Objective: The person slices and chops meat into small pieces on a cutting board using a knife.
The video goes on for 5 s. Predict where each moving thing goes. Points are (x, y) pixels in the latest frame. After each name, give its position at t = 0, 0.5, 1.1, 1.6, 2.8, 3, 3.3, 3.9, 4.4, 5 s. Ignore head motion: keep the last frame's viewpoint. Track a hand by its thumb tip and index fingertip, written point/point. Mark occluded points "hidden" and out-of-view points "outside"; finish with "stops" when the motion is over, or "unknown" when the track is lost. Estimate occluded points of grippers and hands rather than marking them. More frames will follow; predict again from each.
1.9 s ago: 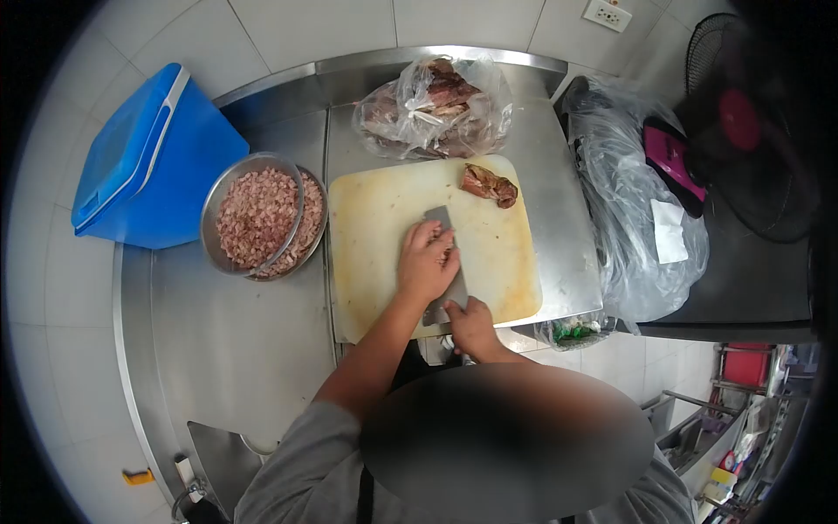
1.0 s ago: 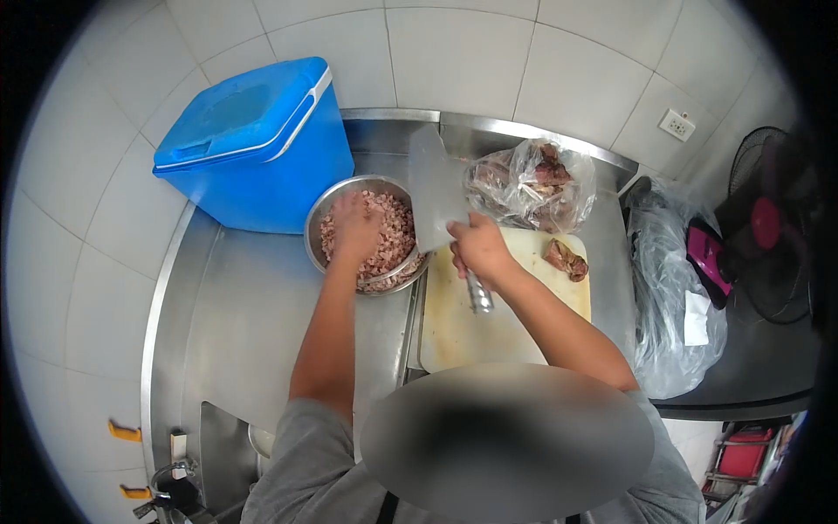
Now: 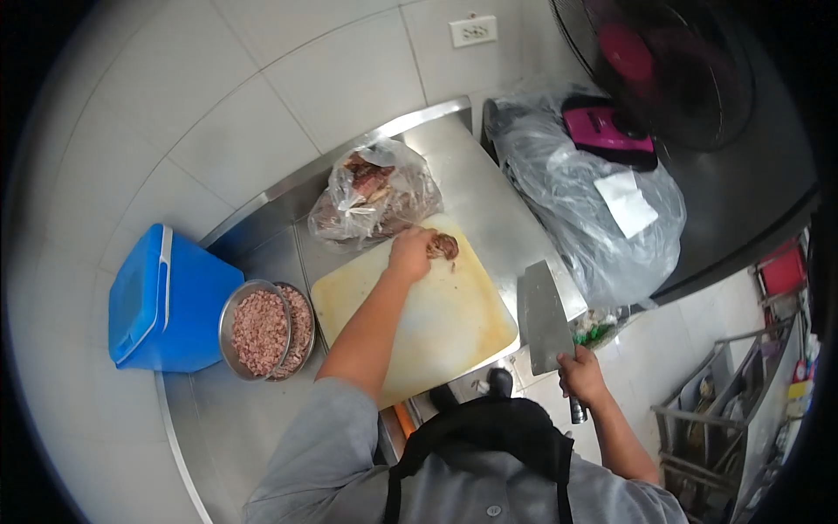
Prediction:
large steel knife: (549, 327) (508, 319) (442, 324) (439, 310) (681, 343) (653, 349) (596, 292) (517, 315) (496, 325) (438, 341)
chunk of cured meat: (437, 245) (417, 308) (412, 318) (414, 321) (406, 351) (406, 351) (409, 352) (414, 345) (416, 344) (419, 337)
left hand: (431, 254)/(432, 234) (419, 325)/(406, 308) (413, 330)/(395, 330) (414, 340)/(400, 325) (597, 338)/(608, 333) (502, 337)/(509, 316) (400, 369)/(399, 342) (408, 372)/(401, 356) (404, 355)/(404, 335) (408, 336)/(405, 334)
right hand: (558, 357)/(562, 362) (540, 353)/(547, 353) (480, 349)/(480, 340) (473, 326)/(473, 320) (674, 372)/(671, 379) (651, 375)/(647, 383) (607, 330)/(610, 332) (541, 342)/(554, 346) (521, 350)/(534, 351) (481, 364)/(485, 362)

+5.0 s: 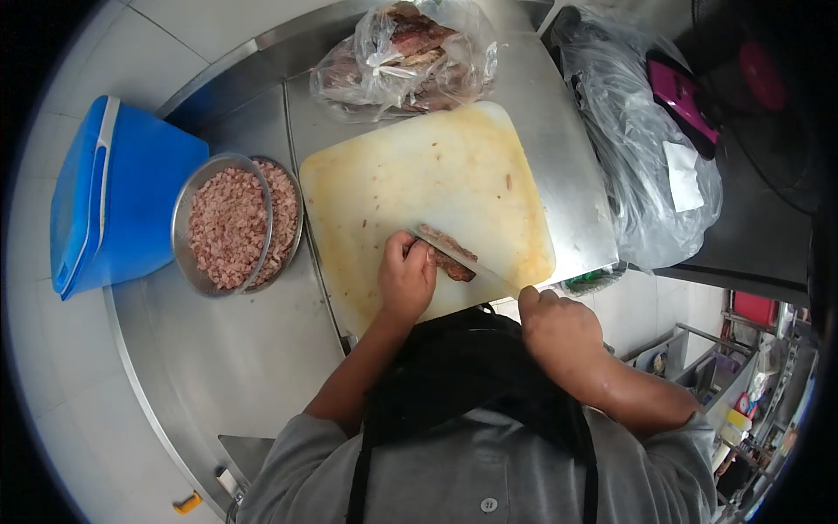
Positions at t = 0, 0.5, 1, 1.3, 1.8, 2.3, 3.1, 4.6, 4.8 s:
large steel knife: (481, 269) (445, 235) (443, 239) (477, 264) (471, 264) (456, 248) (471, 264) (468, 264) (473, 270)
left hand: (429, 250)/(425, 245) (431, 251)/(430, 246) (431, 255)/(429, 246) (431, 255)/(430, 246) (429, 258)/(427, 251) (425, 261)/(421, 249) stops
right hand: (533, 311)/(538, 310) (500, 268)/(501, 264) (498, 269)/(497, 260) (530, 296)/(530, 289) (525, 298)/(527, 291) (499, 273)/(496, 264) (534, 304)/(531, 294) (527, 300)/(523, 289) (539, 308)/(536, 298)

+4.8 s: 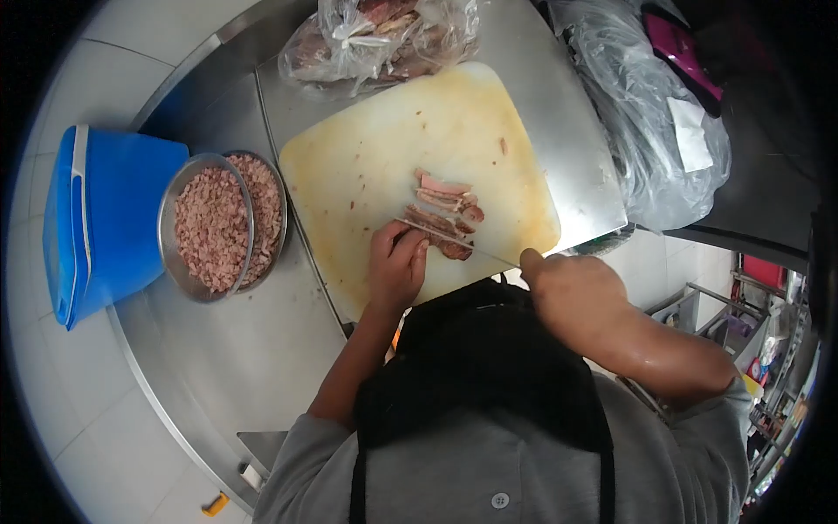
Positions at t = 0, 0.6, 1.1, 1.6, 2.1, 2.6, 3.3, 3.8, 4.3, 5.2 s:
large steel knife: (469, 248) (456, 239) (450, 239) (422, 224) (437, 231) (456, 246) (427, 233) (458, 246) (454, 246) (415, 230)
right hand: (544, 285)/(540, 274) (518, 268)/(515, 263) (528, 278)/(525, 269) (491, 259)/(488, 250) (504, 264)/(503, 255) (532, 284)/(530, 277) (495, 272)/(493, 265) (526, 283)/(532, 275) (529, 283)/(527, 275) (476, 262)/(476, 253)

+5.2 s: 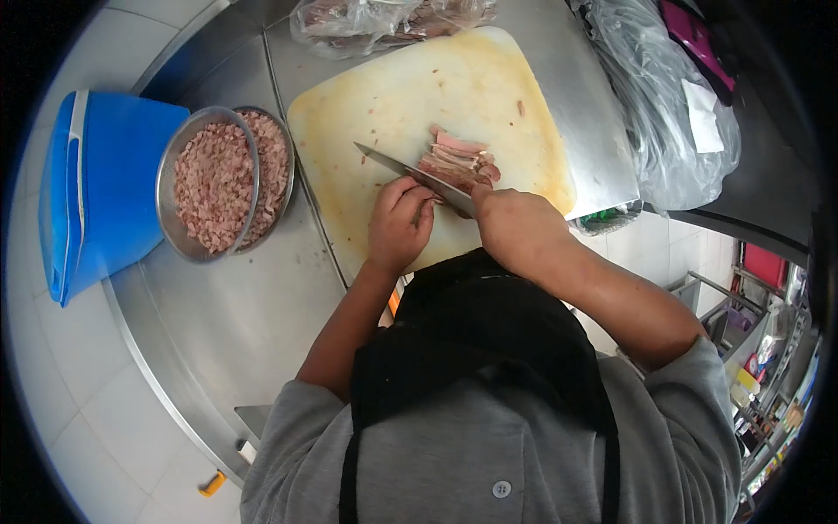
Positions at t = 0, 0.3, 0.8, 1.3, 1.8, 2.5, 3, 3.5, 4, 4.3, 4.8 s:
large steel knife: (432, 183) (454, 201) (548, 153) (592, 178) (604, 187) (600, 190) (596, 190) (569, 171) (572, 176) (570, 171) (579, 174)
chunk of cured meat: (455, 172) (454, 171) (458, 178) (465, 176) (477, 178) (448, 172) stops
right hand: (495, 218)/(496, 209) (513, 235)/(509, 228) (585, 208)/(593, 209) (615, 226)/(620, 225) (621, 234)/(627, 232) (620, 231)/(624, 231) (619, 232)/(623, 233) (603, 215)/(608, 214) (599, 214)/(602, 216) (606, 216)/(607, 214) (628, 221)/(628, 217)

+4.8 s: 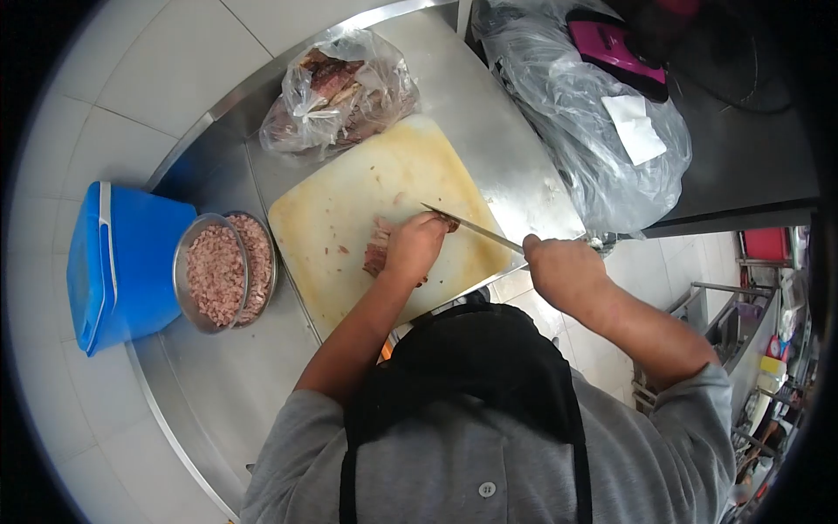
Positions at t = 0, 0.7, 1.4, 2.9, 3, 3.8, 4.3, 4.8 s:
large steel knife: (484, 232) (464, 225) (461, 224) (498, 217) (490, 215) (478, 216) stops
small meat end piece: (449, 224) (449, 224) (448, 224) (458, 218) (460, 220) (466, 222) (464, 225) (466, 229)
left hand: (445, 228)/(444, 228) (441, 228)/(445, 224) (441, 229)/(443, 227) (460, 233)/(454, 214) (461, 233)/(452, 213) (466, 236)/(459, 217) (469, 235)/(453, 210) (468, 233)/(465, 221)
right hand: (540, 260)/(543, 256) (520, 257)/(518, 250) (516, 253)/(514, 248) (535, 249)/(540, 247) (532, 249)/(534, 246) (522, 249)/(525, 249) (521, 256)/(521, 249) (529, 253)/(529, 247)

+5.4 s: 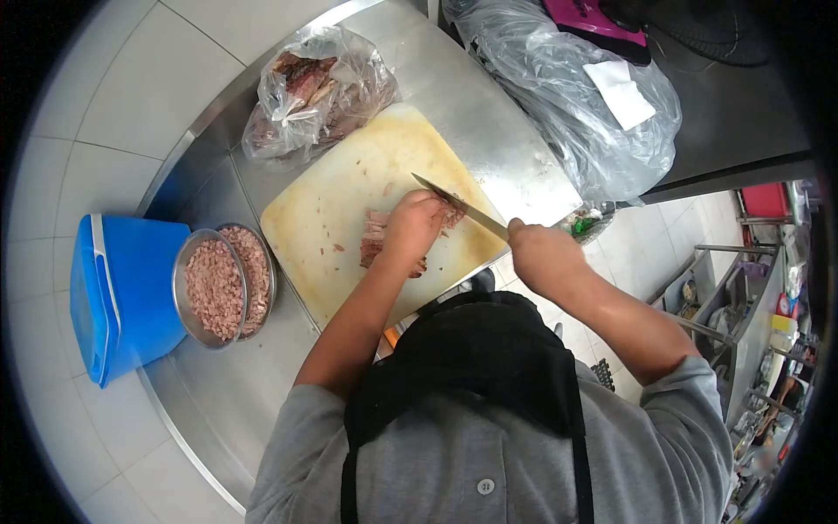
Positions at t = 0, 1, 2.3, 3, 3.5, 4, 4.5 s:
large steel knife: (470, 212) (456, 204) (444, 222) (453, 221) stops
chunk of cured meat: (378, 242) (378, 242) (378, 242) (378, 242) (398, 250) (396, 259) (390, 255)
left hand: (441, 212)/(442, 208) (443, 227)/(443, 223) (434, 236)/(432, 233) (385, 212)/(387, 208) (413, 239)/(398, 213) (385, 234)/(379, 213) (358, 207)/(362, 200)
right hand: (518, 240)/(518, 235) (506, 234)/(505, 229) (491, 256)/(492, 251) (485, 252)/(497, 249) (486, 250)/(497, 248) stops

